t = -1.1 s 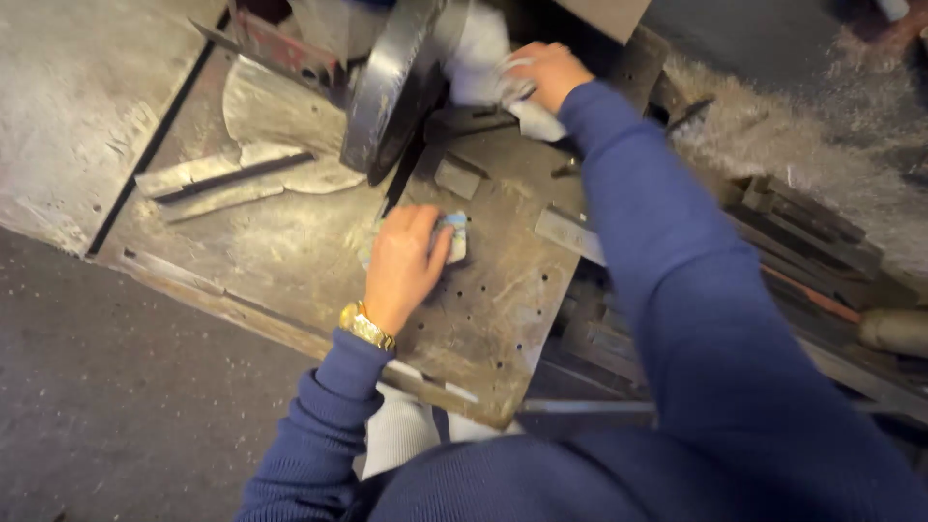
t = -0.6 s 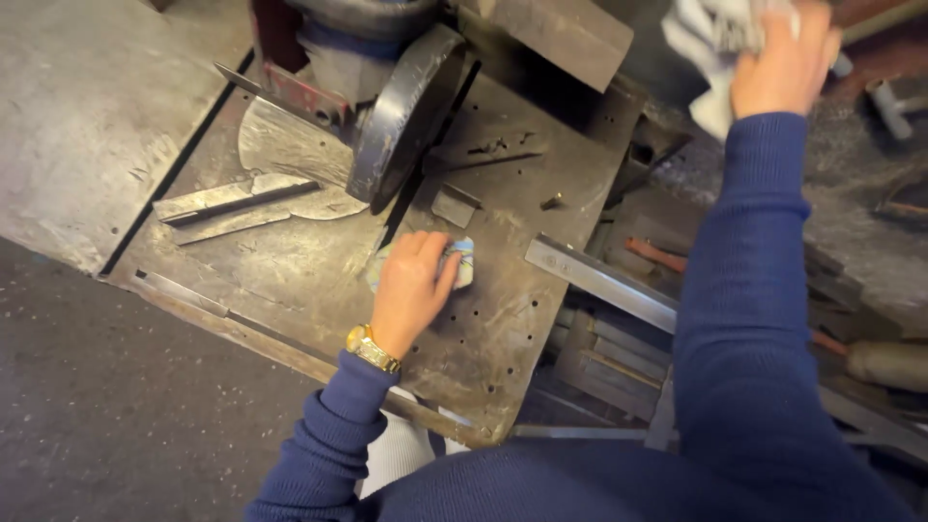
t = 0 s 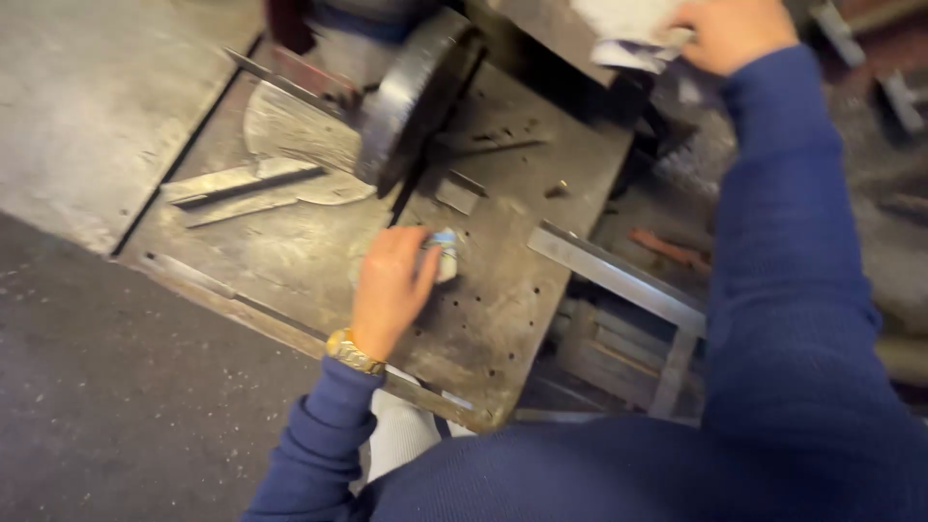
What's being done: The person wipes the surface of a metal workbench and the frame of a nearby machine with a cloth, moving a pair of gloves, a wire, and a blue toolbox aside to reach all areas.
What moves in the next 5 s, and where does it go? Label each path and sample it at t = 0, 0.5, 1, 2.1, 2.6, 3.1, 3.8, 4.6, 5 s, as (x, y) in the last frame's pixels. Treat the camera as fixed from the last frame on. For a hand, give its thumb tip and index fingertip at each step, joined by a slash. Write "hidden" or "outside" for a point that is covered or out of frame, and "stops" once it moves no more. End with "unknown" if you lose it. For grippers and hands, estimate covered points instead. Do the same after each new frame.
white wiping cloth: (632, 26) (711, 180) (629, 196) (441, 218) (492, 262) (249, 320) (263, 254) (408, 91) (382, 70)
small crumpled blue and yellow rag: (438, 255) (477, 274) (463, 306) (308, 366) (194, 492) outside outside outside outside
left hand: (437, 250)/(430, 239) (474, 267)/(466, 257) (462, 302)/(454, 292) (301, 358)/(293, 349) (188, 480)/(176, 475) outside outside outside outside
right hand: (679, 52)/(664, 35) (649, 180)/(647, 171) (655, 182)/(654, 180) (460, 235)/(448, 211) (516, 283)/(510, 261) (289, 312)/(278, 286) (290, 267)/(306, 246) (409, 117)/(414, 115) (372, 89)/(376, 85)

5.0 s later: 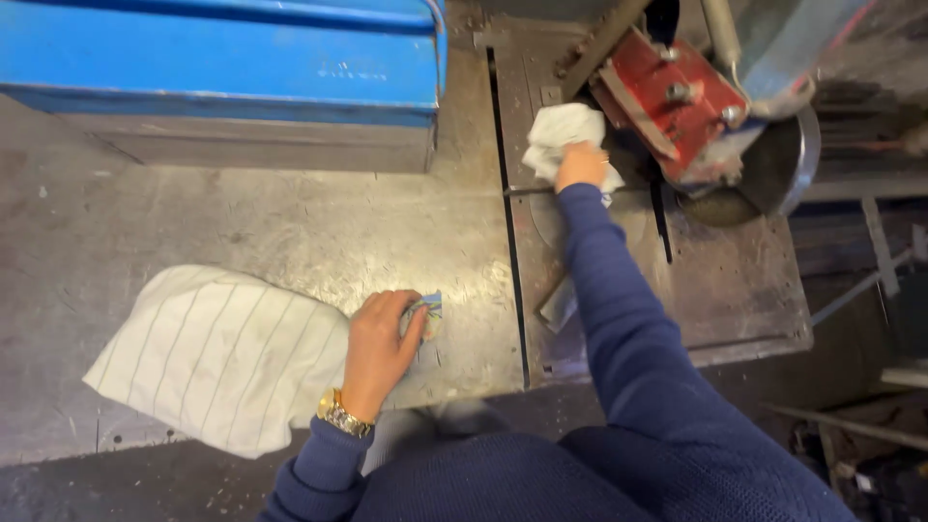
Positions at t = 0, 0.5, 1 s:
white wiping cloth: (567, 141) (503, 55) (446, 223)
small crumpled blue and yellow rag: (423, 316) (400, 275) (373, 263)
left hand: (424, 308)/(420, 299) (397, 269)/(394, 263) (375, 255)/(370, 245)
right hand: (566, 159)/(561, 154) (517, 80)/(504, 67) (457, 255)/(445, 243)

